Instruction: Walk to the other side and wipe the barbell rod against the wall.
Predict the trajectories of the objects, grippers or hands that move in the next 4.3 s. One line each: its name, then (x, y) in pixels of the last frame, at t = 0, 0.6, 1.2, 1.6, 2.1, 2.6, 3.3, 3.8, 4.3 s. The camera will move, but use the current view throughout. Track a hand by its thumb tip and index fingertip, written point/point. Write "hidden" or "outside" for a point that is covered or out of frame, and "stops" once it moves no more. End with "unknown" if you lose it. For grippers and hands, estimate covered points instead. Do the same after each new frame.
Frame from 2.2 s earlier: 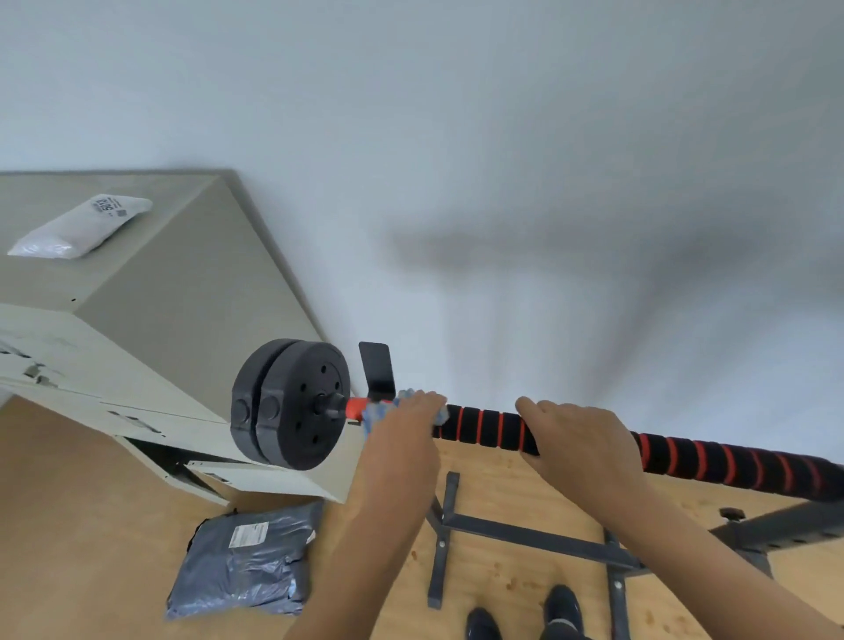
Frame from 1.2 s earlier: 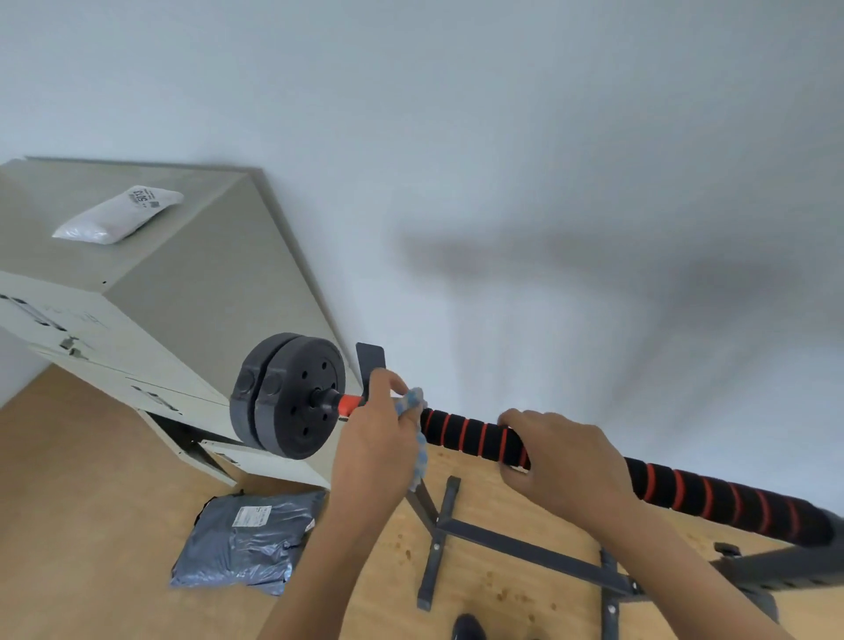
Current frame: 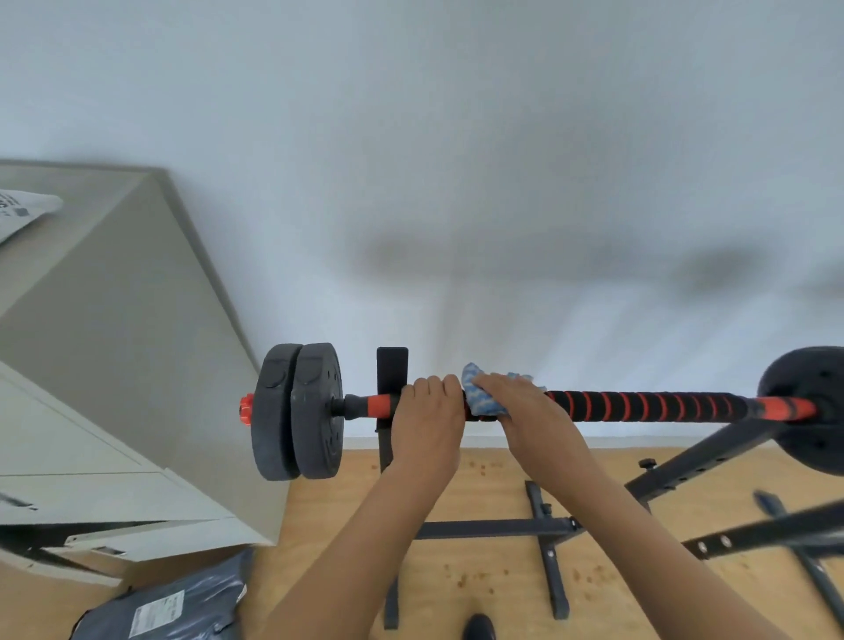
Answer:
blue patterned cleaning cloth: (483, 392) (499, 383) (491, 357) (484, 398) (484, 402) (485, 412) (486, 414) (493, 416) (494, 414)
left hand: (440, 424)/(449, 399) (449, 399)/(455, 395) (464, 404)/(452, 389) (466, 401)/(455, 384) (464, 424)/(455, 405) (467, 417)/(457, 405) (447, 413)/(453, 403) (458, 415)/(458, 403) (468, 441)/(459, 414)
right hand: (501, 412)/(476, 379) (513, 409)/(491, 382) (501, 343)/(496, 356) (465, 385)/(472, 383) (470, 388)/(471, 387) (473, 396)/(489, 396) stops

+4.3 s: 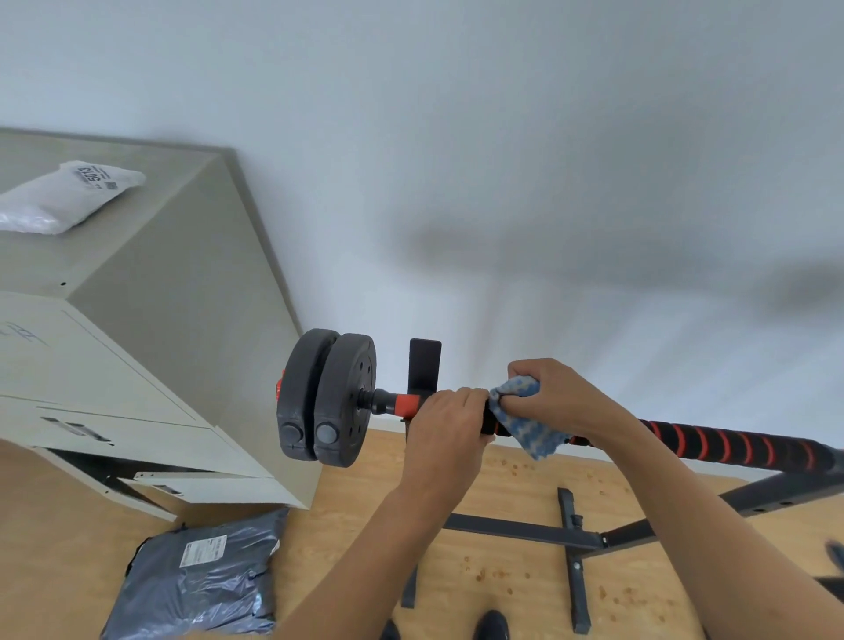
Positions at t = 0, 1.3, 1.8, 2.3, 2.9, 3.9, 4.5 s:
blue patterned cleaning cloth: (524, 420) (530, 394) (534, 396) (527, 395) (521, 399) (524, 398) (566, 408)
black and red barbell with weight plates: (600, 431) (607, 414) stops
left hand: (494, 443)/(487, 415) (484, 400)/(491, 396) (497, 404)/(495, 402) (481, 408)/(491, 408) (486, 395)/(487, 400) (493, 400)/(495, 400) (517, 433)/(501, 412)
right hand: (502, 398)/(524, 400) (521, 388)/(520, 402) (525, 389)/(523, 401) (522, 387)/(530, 402) (518, 390)/(526, 402) (520, 391)/(526, 400) (545, 404)/(547, 399)

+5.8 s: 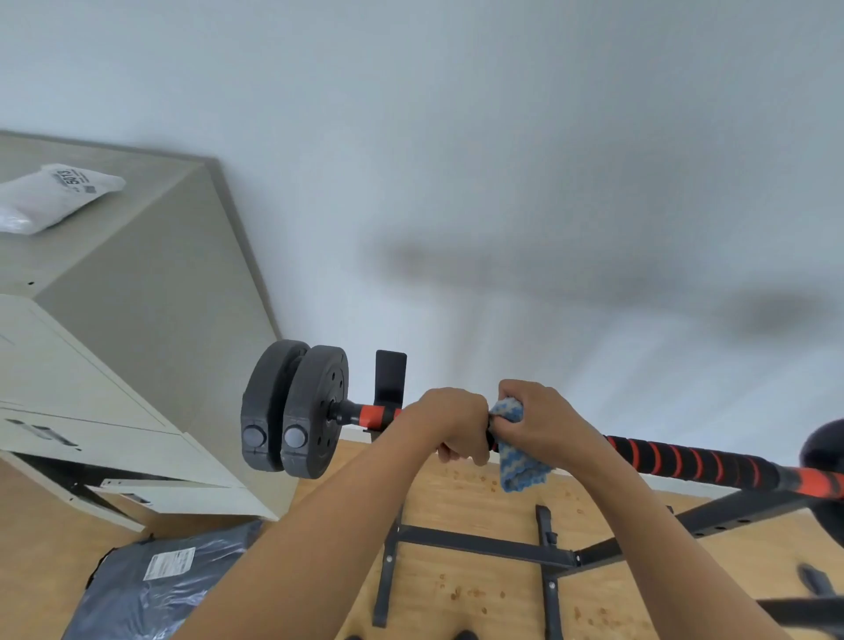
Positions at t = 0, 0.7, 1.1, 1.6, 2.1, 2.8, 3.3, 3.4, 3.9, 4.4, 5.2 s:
blue patterned cleaning cloth: (516, 451) (508, 445) (512, 455) (516, 449) (523, 453) (522, 392) (522, 416) (524, 410) (519, 406) (515, 409) (522, 409)
black and red barbell with weight plates: (571, 445) (572, 445) (574, 448) (579, 445) (582, 446) (581, 445) (579, 436) (580, 430) (583, 431) (577, 431) (576, 432)
left hand: (479, 456)/(468, 446) (457, 431)/(460, 434) (470, 430)/(458, 430) (472, 424)/(467, 429) (485, 447)/(478, 418) (489, 438)/(484, 427) (490, 428)/(477, 424) (488, 428)/(477, 419) (501, 440)/(482, 429) (496, 433)/(482, 426) (507, 432)/(480, 409)
right hand: (498, 418)/(511, 419) (498, 410)/(507, 413) (499, 416)/(509, 418) (503, 417)/(515, 417) (502, 421)/(517, 419) (527, 383)/(525, 390) (537, 416)/(520, 416) (538, 411)/(517, 413) (532, 404)/(529, 417) (523, 403)/(531, 418) (523, 405)/(531, 420)

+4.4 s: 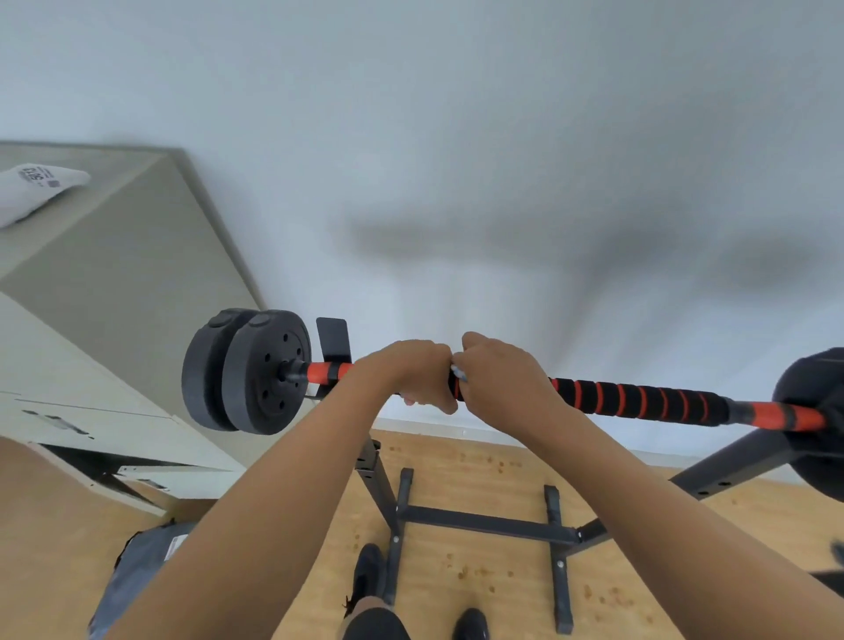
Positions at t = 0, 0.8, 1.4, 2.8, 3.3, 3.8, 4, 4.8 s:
blue patterned cleaning cloth: (458, 371) (464, 371) (459, 368) hidden (502, 352) (479, 374) (479, 370) (469, 387)
left hand: (446, 398)/(431, 392) (459, 398)/(433, 376) (462, 403)/(435, 377) (434, 387)/(419, 385) (455, 396)/(445, 387) (453, 401)/(442, 396) (447, 394)/(439, 388) (439, 385)/(439, 392)
right hand: (467, 365)/(473, 379) (466, 366)/(474, 381) (456, 360)/(463, 370) (467, 382)/(459, 380) (507, 344)/(497, 355) (486, 365)/(483, 374) (481, 361)/(488, 376) (487, 384)/(478, 386)

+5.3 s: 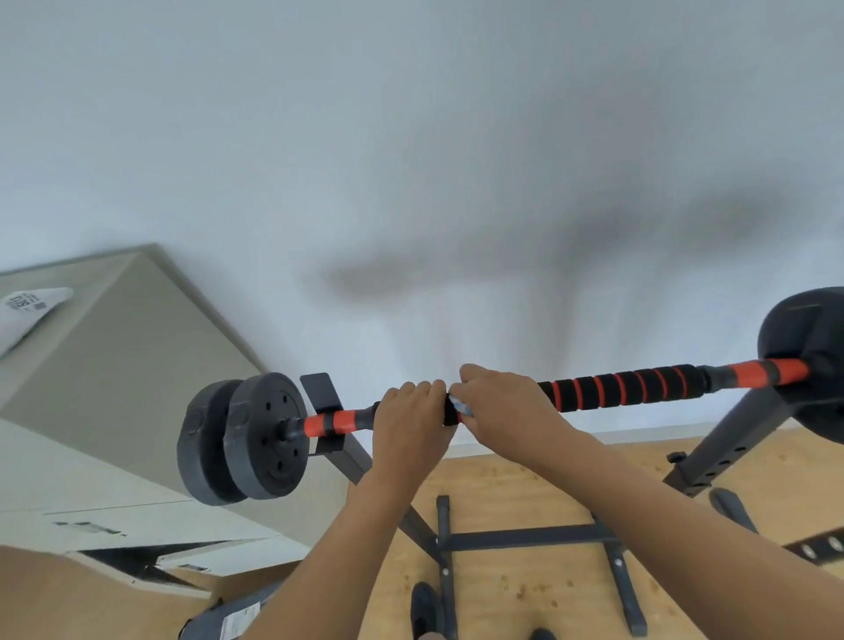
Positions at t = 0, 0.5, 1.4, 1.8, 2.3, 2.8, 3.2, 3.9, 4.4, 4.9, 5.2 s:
blue patterned cleaning cloth: (460, 405) (457, 398) (468, 402) (464, 406) (515, 410) (491, 379) (495, 385) (488, 392) (486, 393) (486, 391) (482, 397)
black and red barbell with weight plates: (535, 397) (531, 398) (528, 403) (526, 401) (526, 402) (532, 402) (528, 399) (522, 403) (524, 402) (520, 402) (515, 402)
left hand: (440, 421)/(431, 418) (447, 416)/(427, 414) (450, 432)/(432, 426) (439, 413)/(431, 418) (449, 431)/(440, 421) (478, 429)/(448, 398) (479, 414)/(456, 419) (474, 421)/(460, 419) (449, 414)/(444, 414) (464, 423)/(455, 413) (461, 418)/(452, 416)
right hand: (465, 395)/(471, 405) (467, 392)/(472, 403) (460, 399)/(468, 404) (458, 399)/(465, 404) (498, 408)/(500, 421) (483, 377)/(484, 389) (490, 382)/(499, 399) (481, 390)/(491, 402) (478, 389)/(489, 402) (487, 389)/(495, 408) (492, 400)/(490, 413)

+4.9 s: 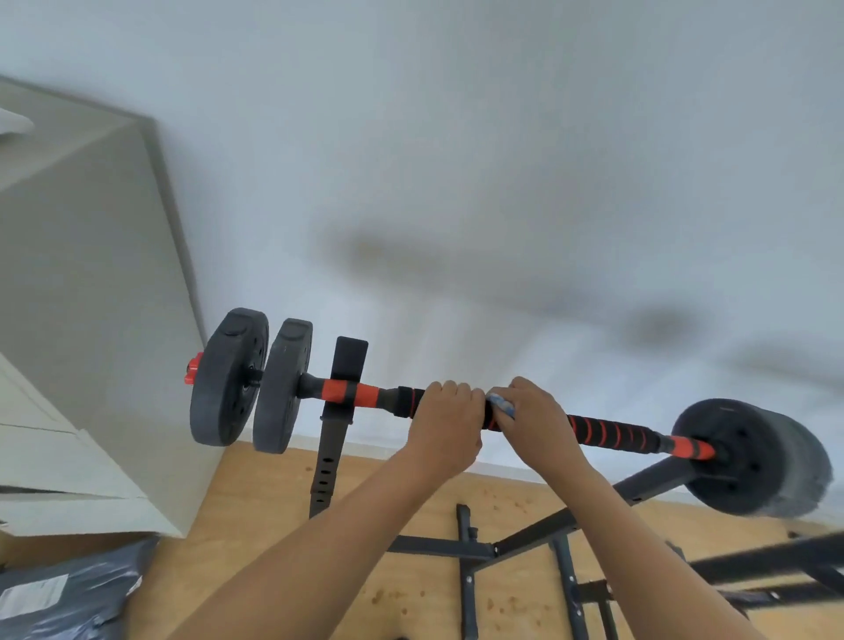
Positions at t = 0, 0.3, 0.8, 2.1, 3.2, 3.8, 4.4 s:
blue patterned cleaning cloth: (501, 404) (500, 408) (499, 405) (497, 412) (493, 408) (495, 411) (527, 438)
left hand: (463, 426)/(461, 415) (465, 421)/(461, 417) (464, 416)/(461, 414) (479, 447)/(458, 429) (461, 424)/(458, 417) (462, 405)/(463, 409) (477, 436)/(472, 425)
right hand: (503, 402)/(507, 421) (507, 413)/(506, 424) (504, 409)/(505, 418) (501, 416)/(490, 416) (499, 410)/(495, 417) (502, 413)/(502, 421) (517, 436)/(511, 441)

